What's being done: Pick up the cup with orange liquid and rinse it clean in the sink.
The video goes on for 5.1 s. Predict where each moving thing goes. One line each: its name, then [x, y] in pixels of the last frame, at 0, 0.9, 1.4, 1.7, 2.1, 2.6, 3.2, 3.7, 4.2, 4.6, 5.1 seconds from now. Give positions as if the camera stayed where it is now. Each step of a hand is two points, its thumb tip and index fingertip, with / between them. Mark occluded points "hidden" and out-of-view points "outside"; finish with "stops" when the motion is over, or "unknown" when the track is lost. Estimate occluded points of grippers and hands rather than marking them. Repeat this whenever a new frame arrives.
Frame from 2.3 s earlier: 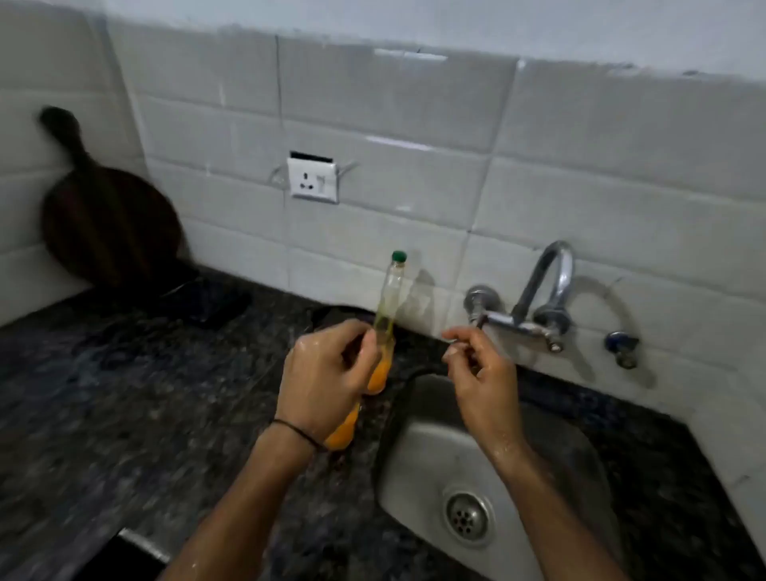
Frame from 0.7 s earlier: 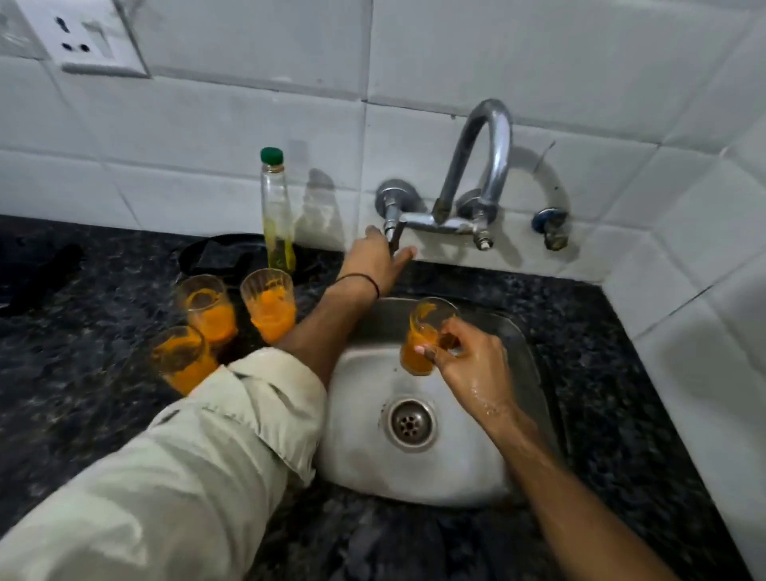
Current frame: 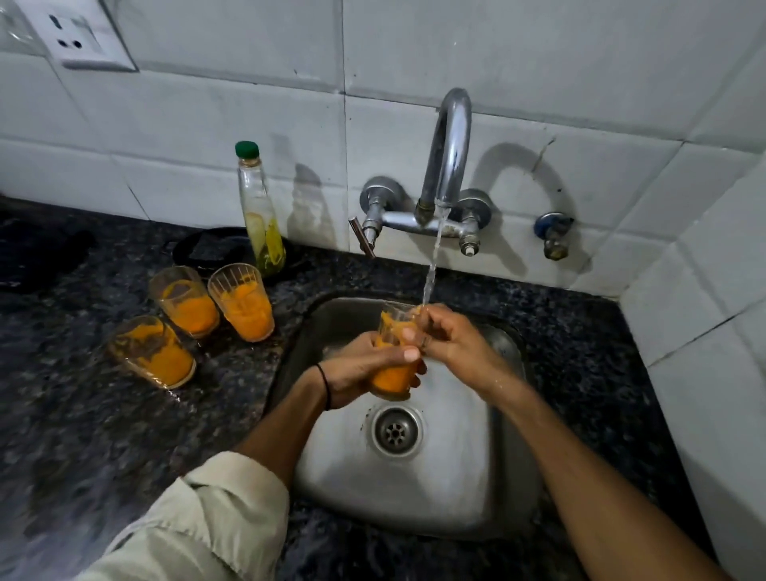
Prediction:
clear drinking glass: [394, 356] [405, 365] [403, 359] [398, 369] [402, 377] [400, 358] [405, 366] [405, 382] [391, 402] [406, 395] [399, 398]
left hand: [420, 351]/[424, 347] [427, 358]/[423, 333] [425, 345]/[415, 334] [428, 366]/[426, 344] [422, 369]/[423, 351] [419, 387]/[416, 347] [413, 395]/[419, 350] [397, 373]/[395, 355] [419, 410]/[429, 384] [430, 396]/[434, 372] [424, 390]/[427, 363]
right hand: [401, 333]/[413, 340] [400, 334]/[402, 349] [403, 321]/[403, 343] [395, 332]/[404, 354] [392, 337]/[388, 351] [442, 389]/[391, 366] [438, 384]/[398, 374] [409, 361]/[399, 367] [382, 347]/[391, 381] [378, 348]/[401, 379] [383, 338]/[399, 374]

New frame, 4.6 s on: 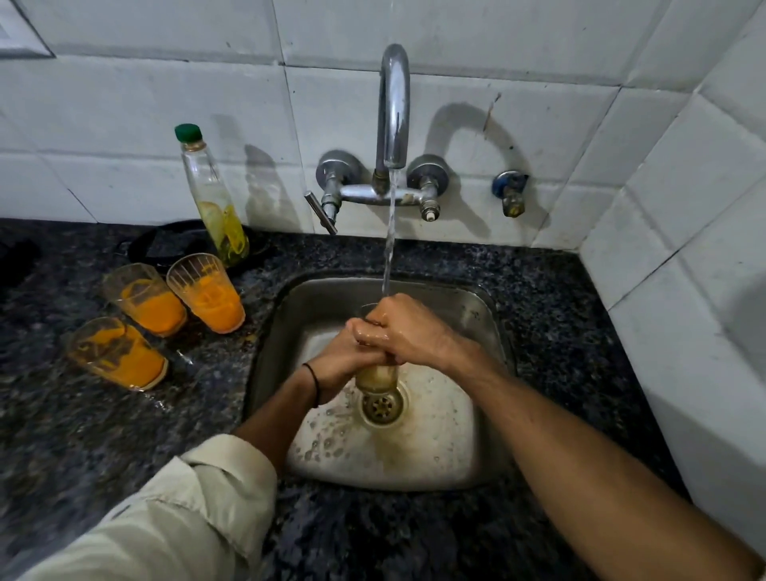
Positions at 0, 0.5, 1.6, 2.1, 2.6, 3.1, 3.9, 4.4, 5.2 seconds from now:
clear drinking glass: [376, 356] [371, 361] [385, 322] [378, 317] [370, 364] [379, 344] [376, 322] [375, 320] [379, 327]
left hand: [403, 358]/[405, 335] [399, 355]/[400, 330] [388, 329]/[391, 317] [384, 334]/[378, 313] [352, 373]/[352, 350] [394, 344]/[386, 332] [400, 328]/[395, 321] [385, 309]/[376, 301] [387, 356]/[388, 316]
right hand: [349, 320]/[374, 347] [352, 309]/[372, 342] [372, 345]/[356, 337] [372, 343]/[354, 339] [362, 327]/[342, 348] [353, 303]/[367, 335] [356, 282]/[375, 317] [356, 275]/[364, 309] [427, 343]/[372, 339]

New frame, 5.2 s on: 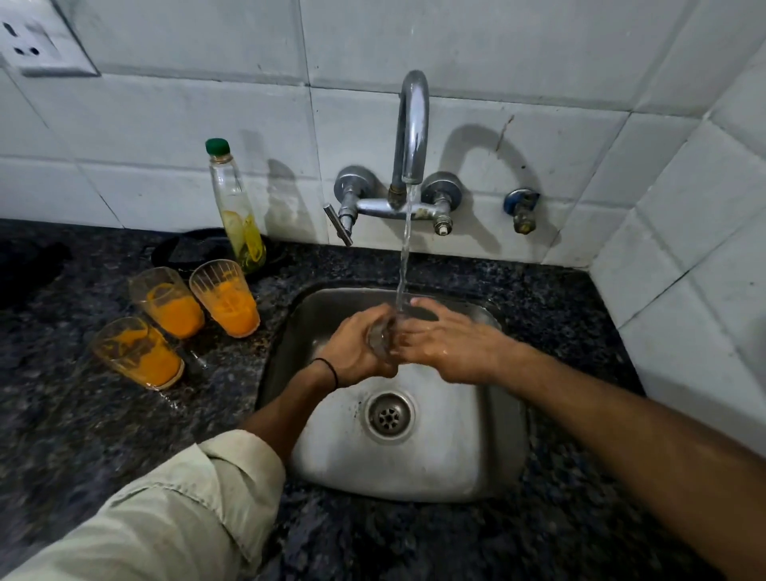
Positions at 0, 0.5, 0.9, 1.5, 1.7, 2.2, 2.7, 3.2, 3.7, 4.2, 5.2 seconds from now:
clear drinking glass: [390, 337] [382, 333] [391, 313] [370, 389] [381, 375] [392, 333] [393, 336] [397, 360] [382, 361] [383, 359] [384, 334]
left hand: [397, 365]/[399, 326] [395, 365]/[397, 327] [398, 343]/[388, 297] [394, 399]/[389, 389] [401, 362]/[396, 348] [405, 321]/[401, 316] [406, 322]/[399, 315] [415, 338]/[407, 323] [410, 361]/[413, 333] [407, 345]/[406, 331] [392, 363]/[398, 322]
right hand: [437, 353]/[383, 348] [417, 359]/[381, 350] [379, 328]/[378, 337] [357, 341]/[365, 367] [360, 318]/[373, 348] [373, 291]/[389, 321] [372, 290]/[382, 317] [373, 295]/[384, 323] [370, 312]/[378, 338] [367, 299]/[381, 328] [425, 361]/[381, 340]

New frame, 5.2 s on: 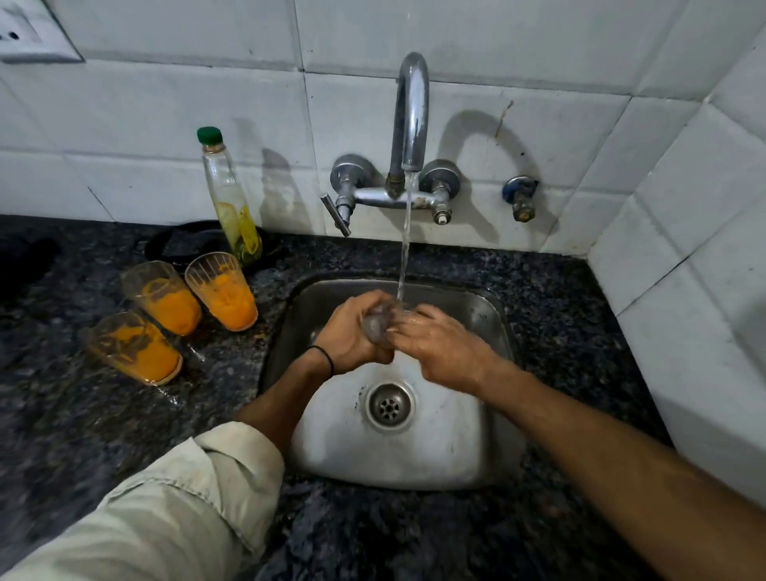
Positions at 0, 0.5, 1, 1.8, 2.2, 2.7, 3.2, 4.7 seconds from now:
clear drinking glass: [384, 325] [384, 312] [379, 358] [391, 348] [392, 347] [392, 346] [382, 343] [389, 313]
left hand: [393, 354]/[398, 313] [385, 321]/[384, 308] [407, 343]/[384, 320] [407, 339]/[403, 327] [408, 331]/[404, 320] [414, 337]/[411, 319] [410, 340]/[410, 326] [393, 346]/[385, 311]
right hand: [426, 352]/[381, 331] [365, 338]/[361, 330] [389, 335]/[371, 335] [364, 301]/[380, 327] [380, 284]/[386, 311] [368, 292]/[387, 321] [368, 293]/[385, 323] [362, 324]/[363, 335]

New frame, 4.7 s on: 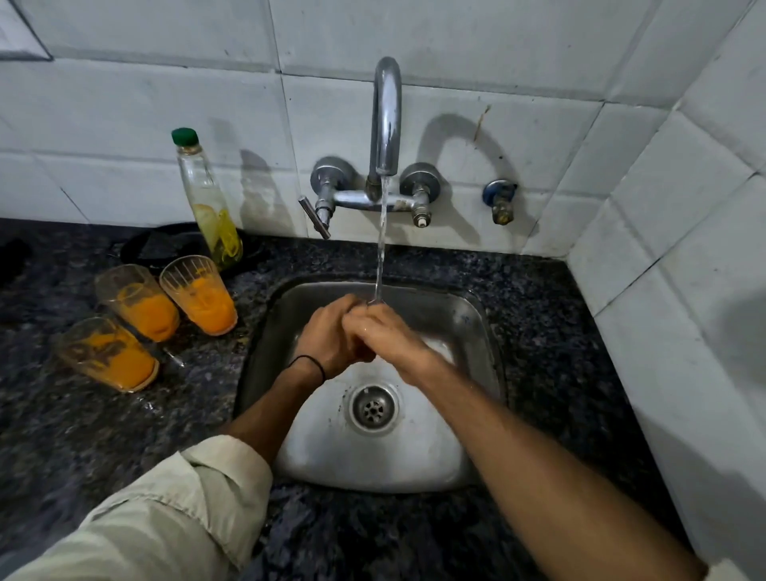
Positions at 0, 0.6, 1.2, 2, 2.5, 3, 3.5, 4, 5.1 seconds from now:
clear drinking glass: [369, 316] [341, 398] [367, 385] [365, 363] [367, 315] [360, 318] [361, 327] [358, 328] [364, 333]
left hand: [373, 349]/[366, 314] [376, 395]/[379, 396] [391, 365]/[392, 354] [389, 353]/[389, 332] [387, 323]/[383, 293] [372, 336]/[374, 293] [364, 353]/[380, 313] [368, 361]/[378, 324] [372, 352]/[371, 327]
right hand: [341, 327]/[341, 338] [349, 345]/[344, 359] [353, 314]/[369, 352] [344, 308]/[359, 340] [398, 336]/[369, 329] [402, 333]/[362, 328] [399, 350]/[357, 332] [371, 369]/[347, 342] [354, 358]/[348, 350]

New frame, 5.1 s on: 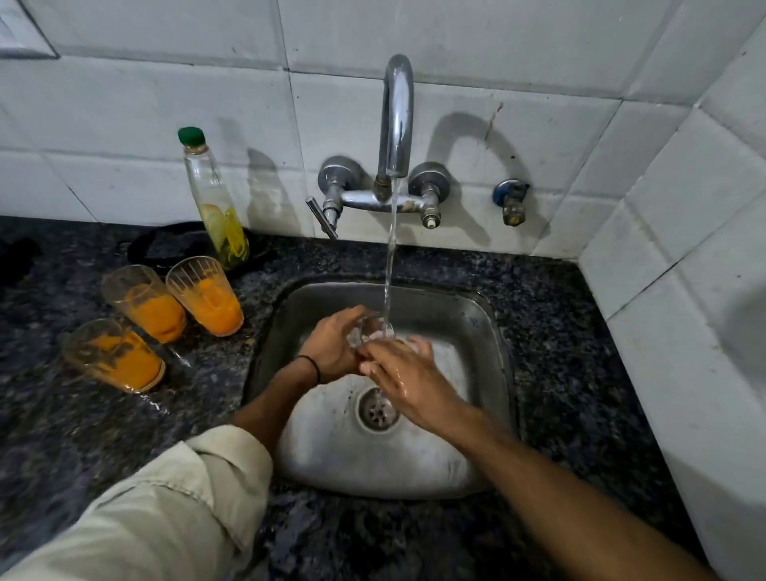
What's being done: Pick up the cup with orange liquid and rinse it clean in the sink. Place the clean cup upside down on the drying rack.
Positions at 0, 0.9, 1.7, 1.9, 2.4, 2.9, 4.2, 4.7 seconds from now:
clear drinking glass: [371, 337] [375, 355] [376, 328] [378, 308] [346, 352] [359, 392] outside outside
left hand: [380, 355]/[378, 330] [394, 371]/[380, 335] [340, 212]/[329, 219] [334, 212]/[325, 216] [365, 356]/[358, 326] [380, 396]/[361, 356] outside outside
right hand: [361, 362]/[355, 353] [386, 352]/[375, 368] [362, 321]/[372, 331] [362, 303]/[370, 312] [389, 332]/[382, 345] [370, 421]/[367, 388] outside outside

